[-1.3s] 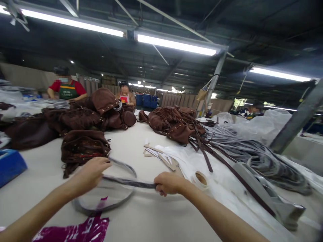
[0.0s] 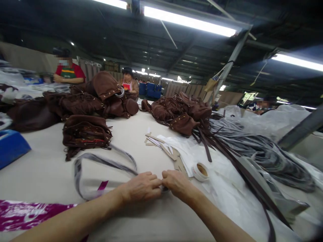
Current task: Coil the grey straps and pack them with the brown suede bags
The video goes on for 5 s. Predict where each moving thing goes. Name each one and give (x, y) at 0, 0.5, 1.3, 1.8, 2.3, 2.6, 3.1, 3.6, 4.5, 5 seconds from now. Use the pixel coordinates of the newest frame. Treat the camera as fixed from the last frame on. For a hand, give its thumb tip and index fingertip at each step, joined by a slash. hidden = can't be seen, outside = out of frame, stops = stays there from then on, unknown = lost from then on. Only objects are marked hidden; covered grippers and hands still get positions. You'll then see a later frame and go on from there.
grey wrapped strap: (108, 164) (117, 164) (121, 164) (118, 177) (119, 178) (117, 177) (124, 171) (126, 172) (128, 183) (133, 176)
left hand: (158, 193)/(155, 193) (164, 197)/(160, 198) (162, 201)/(158, 202) (171, 199)/(171, 197) (165, 200)/(166, 201) (160, 196)/(160, 198) (162, 193)/(165, 191) (166, 195)/(168, 191) (169, 200)/(173, 199) (171, 196)/(171, 196)
right hand: (165, 182)/(166, 189) (167, 181)/(165, 184) (169, 187)/(165, 189) (172, 179)/(173, 190) (174, 186)/(168, 186) (173, 189)/(167, 192) (177, 192)/(173, 200) (172, 203)/(175, 205) (183, 197)/(177, 197) (184, 196)/(182, 202)

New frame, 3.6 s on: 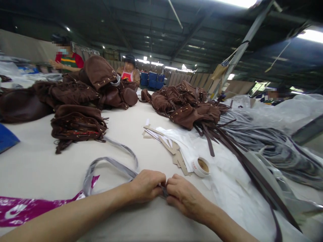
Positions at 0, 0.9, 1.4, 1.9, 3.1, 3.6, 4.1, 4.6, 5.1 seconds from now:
grey wrapped strap: (119, 167) (121, 179) (126, 171) (128, 169) (128, 177) (129, 182) (131, 181) (133, 176) (130, 172)
left hand: (161, 192)/(164, 188) (165, 197)/(169, 196) (167, 193)/(167, 193) (167, 192)/(165, 191) (168, 195)/(170, 195) (166, 190)/(167, 192) (165, 189)/(167, 190) (166, 188)/(166, 190) (164, 185)/(165, 186)
right hand: (168, 201)/(171, 204) (180, 195)/(174, 195) (181, 194)/(179, 200) (177, 194)/(176, 197) (173, 195)/(174, 197) (171, 191)/(173, 193) (176, 187)/(174, 190) (175, 191)/(176, 193) (177, 191)/(178, 193)

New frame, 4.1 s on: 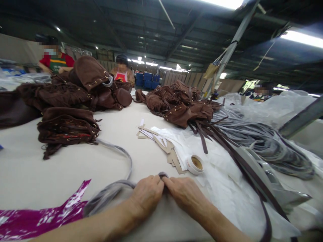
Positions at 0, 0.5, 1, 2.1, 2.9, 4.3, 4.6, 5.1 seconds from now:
grey wrapped strap: (124, 184) (126, 178) (123, 174) (114, 174) (117, 192) (129, 188) (134, 174) (136, 182)
left hand: (159, 189)/(161, 191) (160, 188)/(160, 190) (158, 186)/(159, 186) (155, 204)/(162, 198) (160, 197)/(164, 195) (165, 206)/(168, 204) (163, 198)/(167, 188) (163, 201)/(166, 198)
right hand: (170, 187)/(168, 190) (169, 190)/(170, 193) (171, 191)/(172, 192) (170, 202)/(171, 206) (171, 199)/(167, 198) (174, 199)/(171, 204) (175, 201)/(177, 204) (172, 200)/(170, 202)

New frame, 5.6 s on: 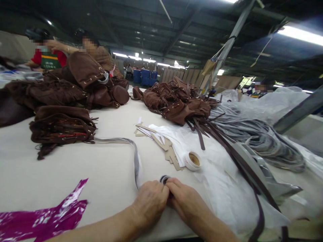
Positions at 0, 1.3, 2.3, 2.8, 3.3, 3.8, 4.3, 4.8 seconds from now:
grey wrapped strap: (138, 178) (161, 186) (159, 184) (161, 183) (161, 186) (166, 179) (167, 176) (165, 181)
left hand: (163, 195)/(163, 196) (153, 210)/(167, 192) (160, 194)/(157, 193) (162, 198)/(162, 199) (152, 192)/(156, 181) (164, 192)/(164, 190) (165, 188)/(163, 187) (163, 193)/(163, 188)
right hand: (171, 196)/(167, 196) (166, 202)/(169, 200) (160, 220)/(157, 174) (169, 200)/(158, 191) (171, 196)/(165, 195) (173, 194)/(165, 193) (170, 186)/(166, 189) (168, 189)/(166, 193)

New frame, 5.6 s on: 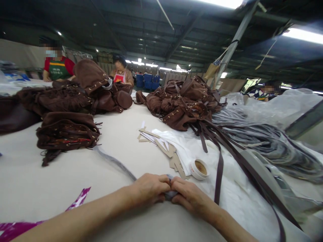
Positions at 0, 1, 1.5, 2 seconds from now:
grey wrapped strap: (170, 189) (160, 176) (156, 172) (151, 173)
left hand: (166, 201)/(171, 198) (159, 197)/(161, 189) (155, 187)/(158, 181) (147, 187)/(151, 180)
right hand: (174, 199)/(171, 199) (164, 191)/(161, 193) (161, 185)/(157, 186) (155, 185)/(150, 184)

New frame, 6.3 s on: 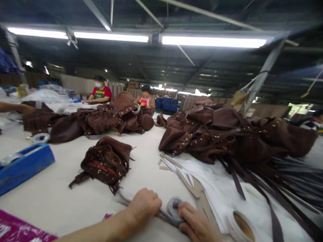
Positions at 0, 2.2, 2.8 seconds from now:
grey wrapped strap: (173, 210) (156, 201) (151, 202)
left hand: (160, 215)/(160, 213) (148, 205)/(151, 202) (147, 209)/(148, 204)

